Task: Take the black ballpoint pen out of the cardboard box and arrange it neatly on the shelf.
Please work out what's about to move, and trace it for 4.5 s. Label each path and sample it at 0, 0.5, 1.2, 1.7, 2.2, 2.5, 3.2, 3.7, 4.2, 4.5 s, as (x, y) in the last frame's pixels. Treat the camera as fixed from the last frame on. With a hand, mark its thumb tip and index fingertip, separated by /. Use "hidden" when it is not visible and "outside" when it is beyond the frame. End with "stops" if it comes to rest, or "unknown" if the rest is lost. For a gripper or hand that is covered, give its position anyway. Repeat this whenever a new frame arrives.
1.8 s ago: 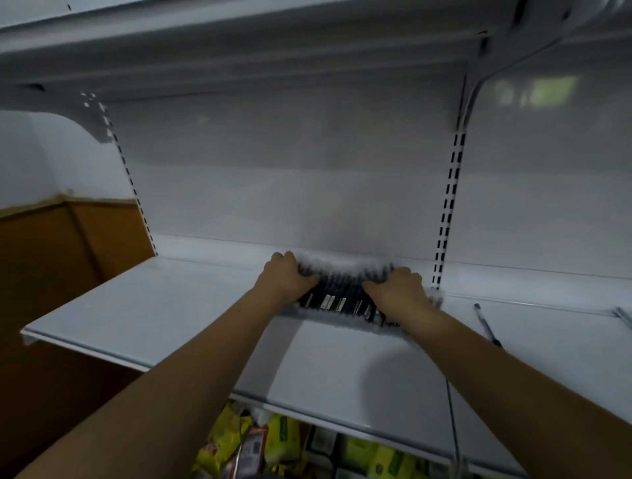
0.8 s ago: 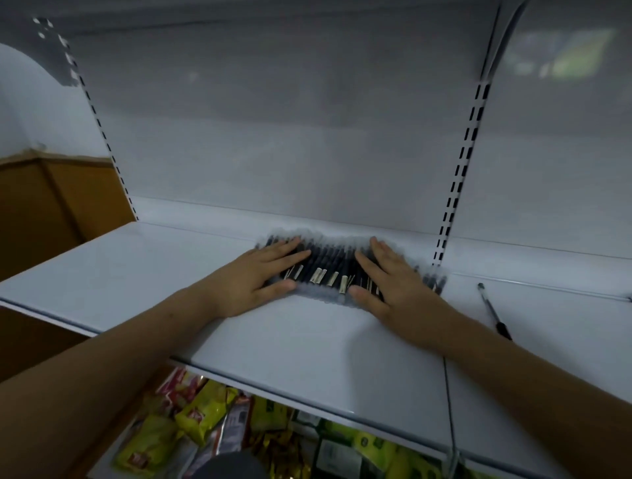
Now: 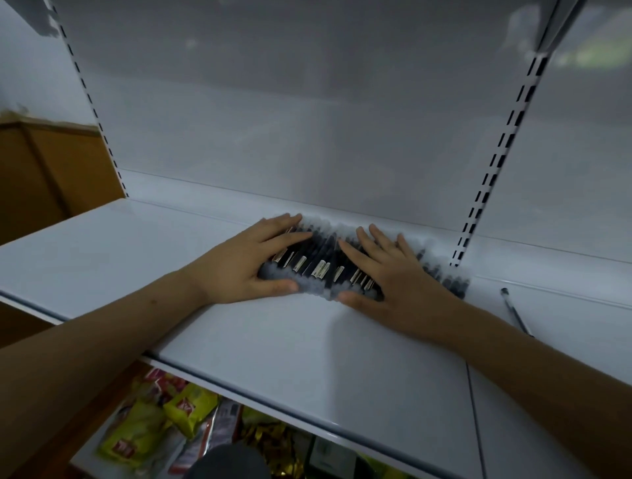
row of black pens with frosted caps: (351, 263) (354, 265) (337, 264) stops
clear pen with black grip: (519, 318) (519, 318) (519, 318) (519, 318) (530, 336) (537, 347) (591, 335) (542, 301) outside outside
left hand: (299, 281)/(308, 228) (329, 285)/(348, 247) (399, 312)/(419, 265) (400, 308)/(415, 262) (429, 315)/(436, 264) (452, 309)/(453, 266) (493, 325)/(486, 292) (457, 304)/(446, 279) (505, 318)/(472, 291) (460, 305)/(439, 290)
right hand: (340, 292)/(340, 236) (377, 303)/(383, 247) (448, 302)/(452, 302) unknown

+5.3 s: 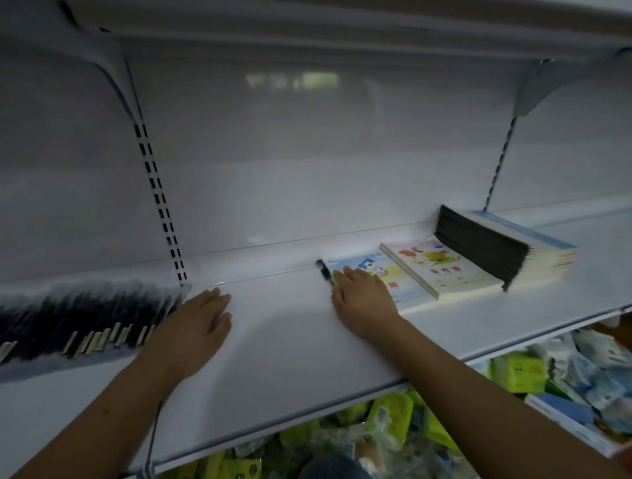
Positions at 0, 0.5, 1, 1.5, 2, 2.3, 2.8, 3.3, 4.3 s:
clear pen with black grip: (328, 276) (315, 282) stops
left hand: (228, 313)/(228, 288) (151, 351)/(157, 318) unknown
right hand: (335, 285)/(338, 269) (205, 265)/(211, 242) unknown

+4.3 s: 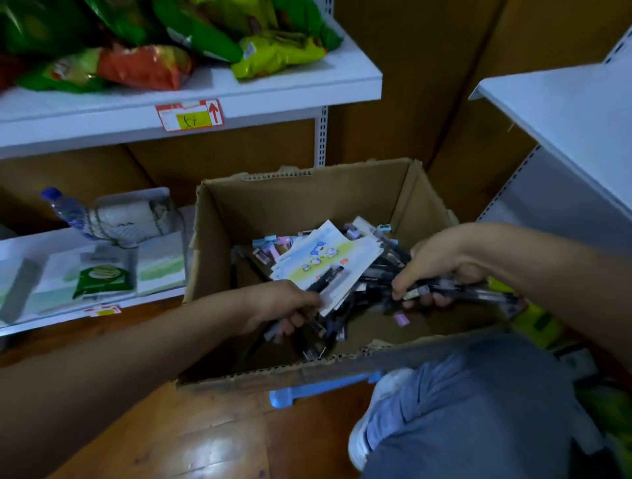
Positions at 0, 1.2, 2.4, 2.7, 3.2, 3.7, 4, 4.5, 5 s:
small bunch of black pens: (304, 299) hidden outside outside outside hidden outside outside hidden

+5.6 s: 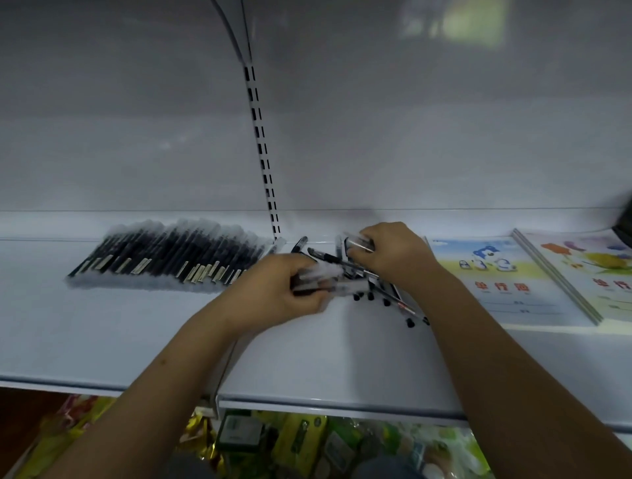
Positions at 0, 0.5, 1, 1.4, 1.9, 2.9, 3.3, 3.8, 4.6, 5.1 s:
bunch of black pens: (367, 277) (347, 279) stops
small bunch of black pens: (318, 282) (264, 245) (253, 253) (275, 254) (177, 263) (158, 246) hidden hidden hidden hidden
handful of black pens with frosted caps: (359, 243) (360, 227) (367, 211) (429, 225) (327, 231) (179, 244) hidden hidden hidden hidden
left hand: (330, 295)/(313, 295) (264, 205)/(273, 224) (262, 208)/(252, 240) (299, 231)/(286, 260) (190, 242)/(191, 248) (163, 221)/(102, 220) (170, 223)/(111, 218) (161, 217)/(113, 219) (118, 270)/(138, 240) (132, 264)/(144, 229)
right hand: (350, 246)/(375, 256) (346, 229)/(363, 241) (353, 190)/(361, 208) (410, 197)/(405, 200) (301, 195)/(291, 208) (193, 241)/(236, 218) (198, 249)/(235, 217) (197, 231)/(242, 215) (173, 273)/(209, 247) (167, 288)/(200, 227)

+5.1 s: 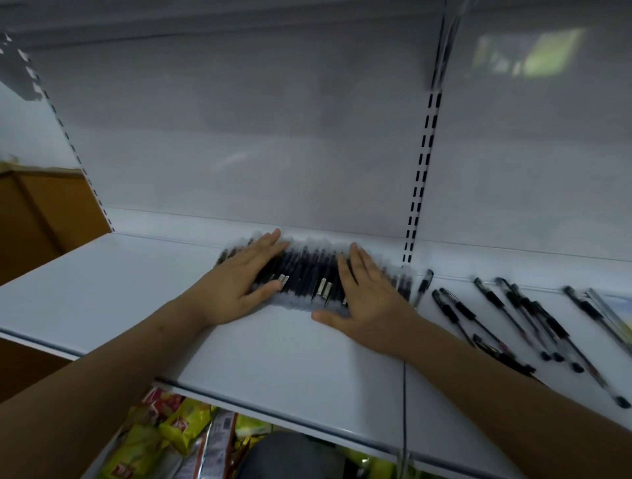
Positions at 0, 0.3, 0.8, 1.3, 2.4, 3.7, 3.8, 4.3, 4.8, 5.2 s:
row of black pens with frosted caps: (314, 275) (313, 274) (307, 280) (297, 275) (310, 277) (370, 292) stops
bunch of black pens: (506, 326) (506, 326) (506, 326) (506, 326) (506, 326) (524, 310) (510, 314) (590, 332) (587, 322) (610, 329)
left hand: (278, 281)/(285, 245) (263, 282)/(275, 249) (240, 269)/(234, 249) (228, 269)/(230, 248) (378, 305)/(384, 265) (500, 364)/(496, 299) (526, 381)/(508, 305) outside/(624, 325) outside outside
right hand: (316, 312)/(341, 250) (306, 286)/(339, 248) (365, 297)/(392, 270) (336, 292)/(368, 260) (390, 294)/(408, 289) (503, 333)/(509, 293) (521, 306)/(515, 283) outside outside outside

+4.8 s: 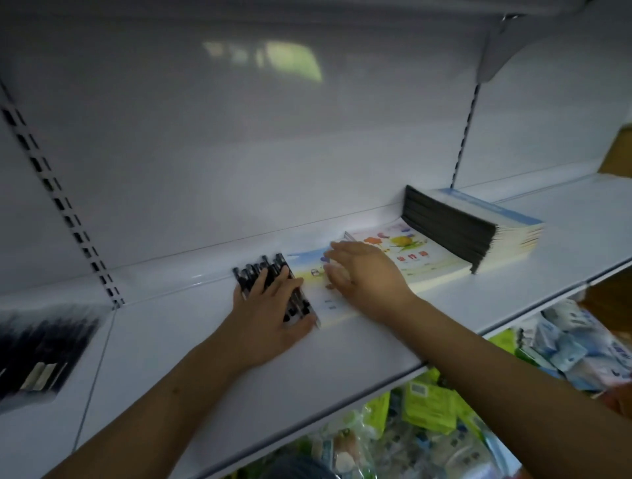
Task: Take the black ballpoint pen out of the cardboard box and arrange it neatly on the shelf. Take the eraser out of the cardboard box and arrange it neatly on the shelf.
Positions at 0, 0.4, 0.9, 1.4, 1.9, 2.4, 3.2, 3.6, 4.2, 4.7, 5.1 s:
bunch of black pens: (269, 286) (274, 288) (281, 282) (277, 288) (278, 287) hidden hidden hidden hidden hidden (180, 350)
left hand: (316, 314)/(303, 279) (315, 311)/(309, 272) (325, 302)/(310, 270) (304, 311)/(287, 263) (288, 307)/(270, 261) unknown
right hand: (329, 265)/(327, 255) (409, 251)/(420, 261) (411, 253)/(423, 254) (313, 292)/(309, 262) (317, 283)/(315, 264) outside unknown

